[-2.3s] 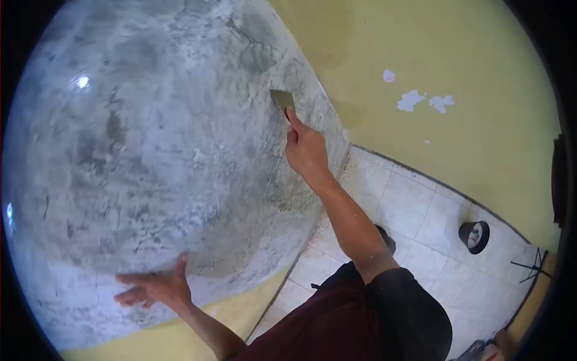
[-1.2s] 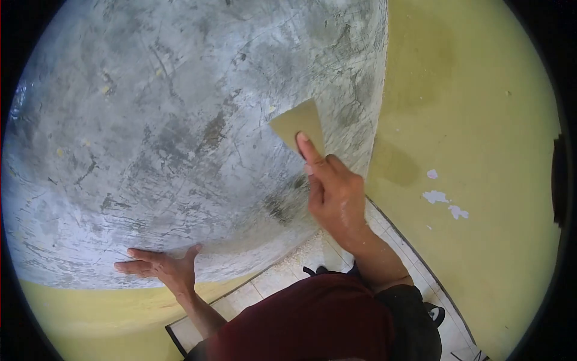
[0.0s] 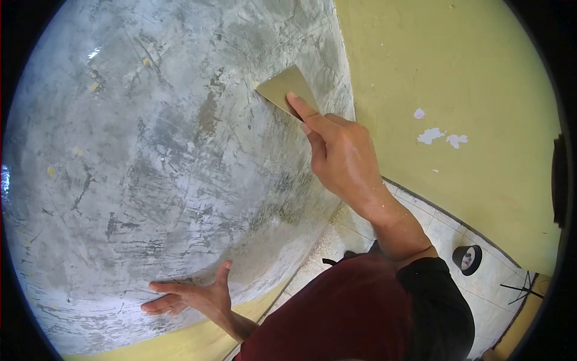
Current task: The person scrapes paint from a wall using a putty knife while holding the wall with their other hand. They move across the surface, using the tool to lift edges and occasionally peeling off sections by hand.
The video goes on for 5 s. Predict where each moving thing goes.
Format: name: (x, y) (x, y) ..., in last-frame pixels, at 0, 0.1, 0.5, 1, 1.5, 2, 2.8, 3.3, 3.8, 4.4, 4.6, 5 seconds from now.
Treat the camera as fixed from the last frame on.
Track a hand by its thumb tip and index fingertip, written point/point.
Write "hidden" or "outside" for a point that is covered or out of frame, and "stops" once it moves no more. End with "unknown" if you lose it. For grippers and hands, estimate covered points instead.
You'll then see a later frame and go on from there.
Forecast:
metal putty knife with wooden handle: (291, 97) (284, 75) (272, 71) (268, 64) (270, 69) (185, 45) (130, 76) (120, 93) (153, 109) (68, 142) (112, 172) (64, 148)
right hand: (312, 130)/(294, 97) (309, 116)/(291, 81) (299, 114)/(277, 75) (301, 105)/(275, 69) (296, 108)/(272, 76) (242, 84)/(191, 44) (195, 111)/(138, 80) (166, 116)/(118, 89) (194, 139)/(156, 106) (117, 175)/(76, 139) (148, 192)/(103, 161) (104, 175)/(65, 143)

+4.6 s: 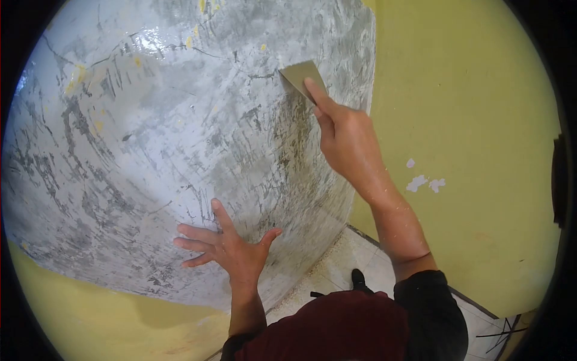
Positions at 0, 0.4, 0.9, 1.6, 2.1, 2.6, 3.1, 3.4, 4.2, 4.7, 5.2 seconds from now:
metal putty knife with wooden handle: (307, 81) (303, 50) (292, 63) (281, 18) outside (297, 6) outside (311, 0) outside (291, 19) outside
right hand: (320, 101)/(309, 73) (318, 76)/(305, 50) (313, 91)/(298, 64) (306, 43)/(290, 20) (315, 9)/outside (323, 25)/(307, 4) (323, 15)/outside (329, 21)/(316, 5) (328, 5)/outside (311, 46)/(296, 22) outside

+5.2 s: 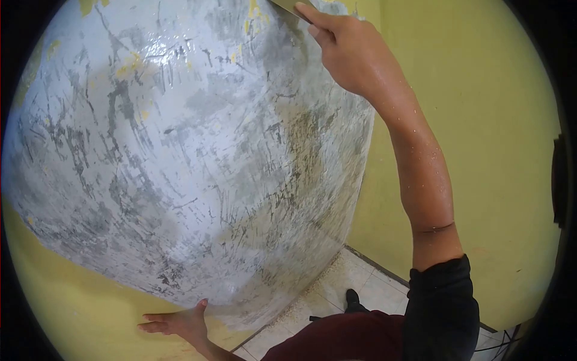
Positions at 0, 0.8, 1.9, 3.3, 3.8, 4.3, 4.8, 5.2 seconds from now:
metal putty knife with wooden handle: (295, 6) (262, 79) (241, 38) (284, 32) (285, 31) (278, 6) (282, 38) (265, 34)
right hand: (318, 30)/(305, 10) (290, 104)/(271, 74) (264, 74)/(249, 45) (304, 49)/(288, 27) (309, 58)/(298, 40) (304, 31)/(291, 9) (304, 56)/(289, 32) (284, 63)/(269, 39)

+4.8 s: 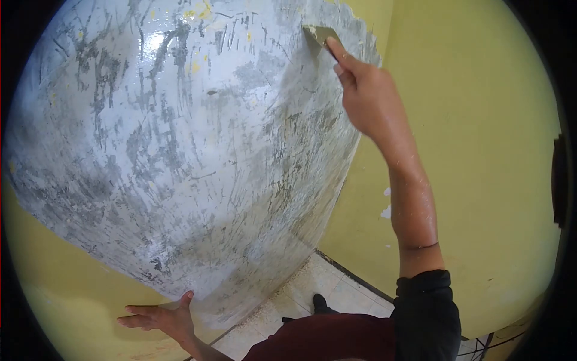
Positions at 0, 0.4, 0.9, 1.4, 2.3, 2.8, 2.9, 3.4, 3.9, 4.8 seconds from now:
metal putty knife with wooden handle: (326, 40) (317, 32) (325, 238) (372, 221) (377, 96) (381, 87) (381, 93) (389, 71) (384, 92) (368, 120)
left hand: (188, 291)/(123, 308) (189, 291)/(124, 308) (186, 295)/(121, 308) (226, 210)/(164, 218) (279, 207)/(234, 203) (273, 208)/(235, 204) unknown
right hand: (342, 59)/(332, 37) (329, 61)/(318, 38) (338, 253)/(327, 238) (378, 232)/(375, 222) (380, 116)/(381, 104) (385, 106)/(385, 95) (385, 110)/(383, 100) (393, 89)/(389, 81) (391, 109)/(387, 101) (374, 138)/(374, 127)

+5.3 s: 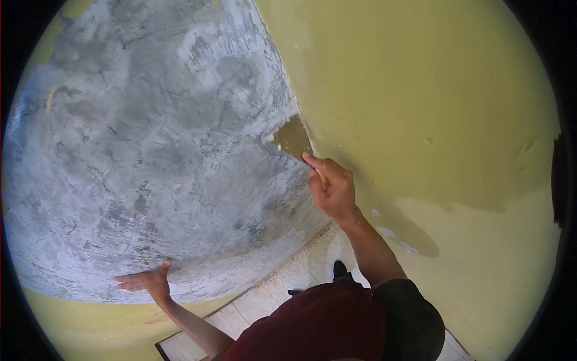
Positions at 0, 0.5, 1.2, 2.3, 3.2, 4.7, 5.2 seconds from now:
metal putty knife with wooden handle: (296, 143) (293, 132) (292, 132) (295, 147) (296, 141) (292, 132) (300, 131)

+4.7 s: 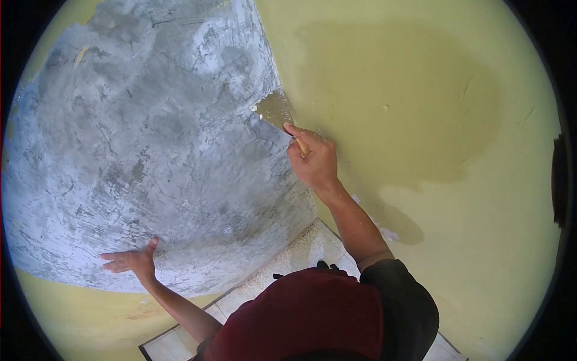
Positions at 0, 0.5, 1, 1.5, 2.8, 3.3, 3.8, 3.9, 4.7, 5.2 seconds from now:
metal putty knife with wooden handle: (278, 114) (284, 113) (279, 108) (272, 96) (282, 147) (272, 117) (273, 136) (266, 116) (222, 51) (119, 105)
right hand: (297, 142)/(291, 125) (300, 143)/(295, 125) (295, 140)/(291, 122) (290, 133)/(285, 116) (295, 165)/(290, 151) (289, 151)/(284, 134) (290, 161)/(282, 142) (283, 148)/(275, 128) (246, 88)/(236, 62) (147, 138)/(130, 112)

